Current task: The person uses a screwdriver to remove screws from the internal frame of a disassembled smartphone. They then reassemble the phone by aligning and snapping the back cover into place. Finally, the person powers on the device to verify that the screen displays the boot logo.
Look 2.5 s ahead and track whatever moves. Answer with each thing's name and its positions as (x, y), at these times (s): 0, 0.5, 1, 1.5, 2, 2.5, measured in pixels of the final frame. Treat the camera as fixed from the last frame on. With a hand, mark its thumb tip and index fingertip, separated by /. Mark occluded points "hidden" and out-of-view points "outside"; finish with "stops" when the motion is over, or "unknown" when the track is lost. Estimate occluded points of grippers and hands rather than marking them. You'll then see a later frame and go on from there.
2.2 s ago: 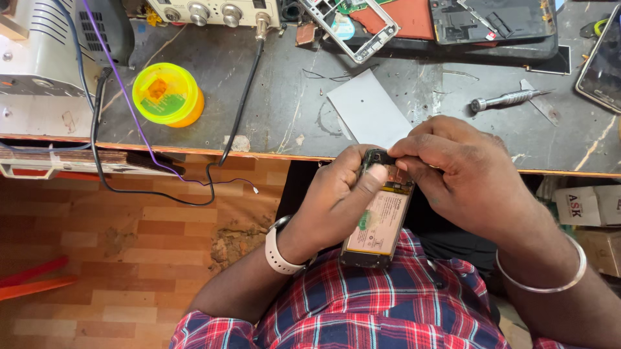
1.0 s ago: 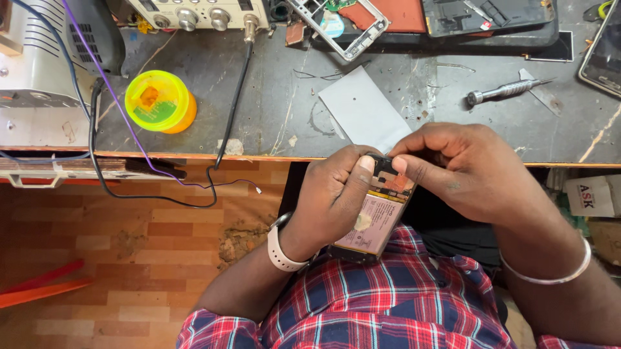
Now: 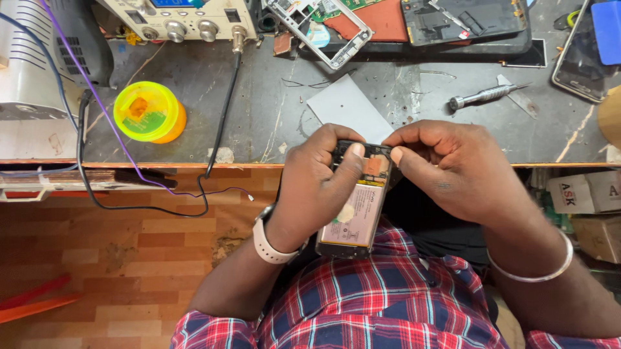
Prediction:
opened smartphone with exposed battery: (354, 200) (325, 151) (326, 157) stops
silver precision screwdriver: (484, 96) (485, 89) outside (512, 1) (498, 50) hidden
left hand: (360, 147)/(360, 140) (316, 93)/(330, 92) (326, 103)/(336, 98) stops
right hand: (398, 152)/(389, 145) (492, 94)/(486, 80) (513, 17)/outside (501, 23)/outside (492, 69)/(534, 36) (544, 2)/(546, 6)

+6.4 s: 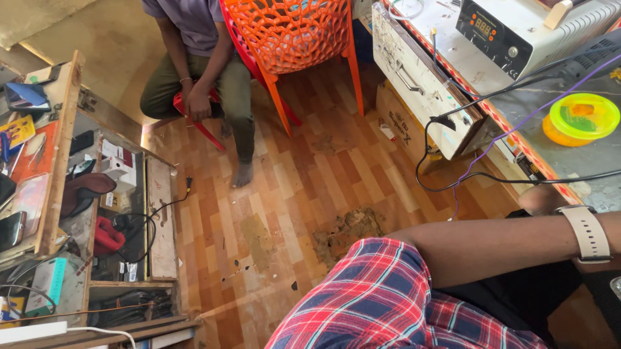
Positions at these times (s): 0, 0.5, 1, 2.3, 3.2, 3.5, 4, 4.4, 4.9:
opened smartphone with exposed battery: hidden (612, 286) (606, 269) outside stops

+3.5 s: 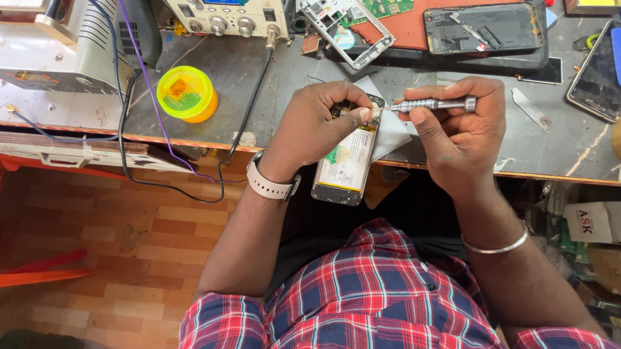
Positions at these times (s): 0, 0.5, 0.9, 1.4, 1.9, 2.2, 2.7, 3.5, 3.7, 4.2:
silver precision screwdriver: (431, 105) (434, 105) (429, 96) (413, 94) (409, 86) (407, 85) (408, 83) (462, 107) (464, 105) (438, 101)
left hand: (367, 115)/(367, 110) (367, 115)/(365, 107) (371, 112)/(353, 94) (366, 110)/(355, 95) (355, 101)/(354, 94) (354, 102)/(354, 95) (344, 97)/(351, 92) (346, 98)/(355, 93) (348, 101)/(358, 102) (376, 123)/(376, 107)
right hand: (417, 111)/(450, 97) (419, 111)/(454, 96) (413, 104)/(447, 87) (391, 103)/(421, 74) (386, 94)/(406, 59) (388, 99)/(412, 60) (390, 98)/(410, 55) (448, 112)/(482, 87) (449, 111)/(483, 87) (431, 103)/(457, 80)

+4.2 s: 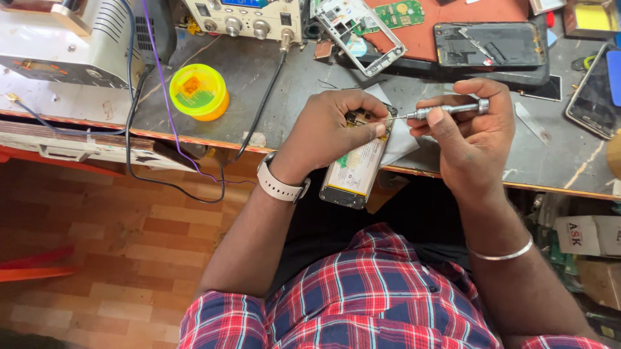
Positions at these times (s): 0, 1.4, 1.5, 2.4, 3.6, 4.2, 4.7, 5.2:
silver precision screwdriver: (442, 111) (440, 117) (440, 117) (433, 108) (423, 99) (421, 100) (447, 99) (436, 108)
left hand: (383, 130)/(382, 115) (382, 127)/(380, 119) (383, 127)/(379, 119) (374, 118)/(372, 113) (374, 119)/(367, 109) (374, 120)/(368, 110) (374, 118)/(361, 112) (382, 127)/(381, 116)
right hand: (436, 113)/(461, 93) (426, 121)/(456, 102) (427, 122)/(457, 102) (415, 109)/(443, 83) (407, 110)/(433, 75) (402, 116)/(429, 71) (430, 105)/(463, 77) (423, 113)/(451, 78)

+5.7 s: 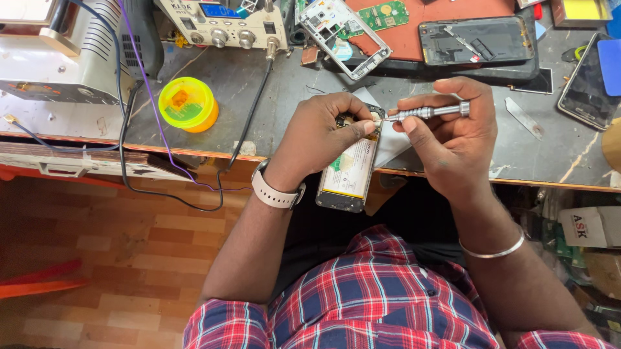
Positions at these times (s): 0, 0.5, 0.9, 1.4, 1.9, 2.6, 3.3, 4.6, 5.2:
silver precision screwdriver: (427, 113) (426, 114) (427, 114) (419, 97) (397, 100) (392, 99) (397, 96) (466, 114) (433, 112)
left hand: (371, 127)/(367, 122) (371, 130)/(368, 122) (370, 130)/(367, 123) (375, 127)/(359, 91) (372, 127)/(362, 98) (346, 109)/(359, 104) (348, 107)/(363, 102) (352, 116)/(361, 115) (370, 129)/(370, 122)
right hand: (409, 120)/(440, 91) (407, 122)/(438, 92) (408, 121)/(439, 93) (402, 107)/(433, 72) (377, 108)/(407, 74) (384, 111)/(393, 73) (374, 105)/(400, 66) (451, 119)/(483, 91) (420, 121)/(446, 93)

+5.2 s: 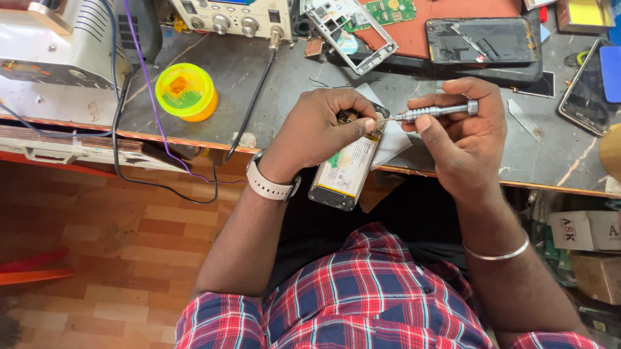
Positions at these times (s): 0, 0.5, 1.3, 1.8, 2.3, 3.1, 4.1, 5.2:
silver precision screwdriver: (435, 111) (434, 111) (431, 95) (399, 90) (400, 83) (393, 80) (460, 122) (437, 116)
left hand: (372, 126)/(372, 119) (375, 125)/(370, 119) (375, 123)/(355, 89) (375, 123)/(359, 92) (374, 124)/(360, 94) (375, 123)/(361, 96) (367, 126)/(373, 118) (378, 127)/(374, 120)
right hand: (422, 120)/(449, 92) (422, 119)/(450, 92) (414, 107)/(449, 66) (375, 101)/(408, 61) (381, 96)/(406, 54) (382, 91)/(392, 42) (447, 123)/(478, 100) (423, 120)/(453, 96)

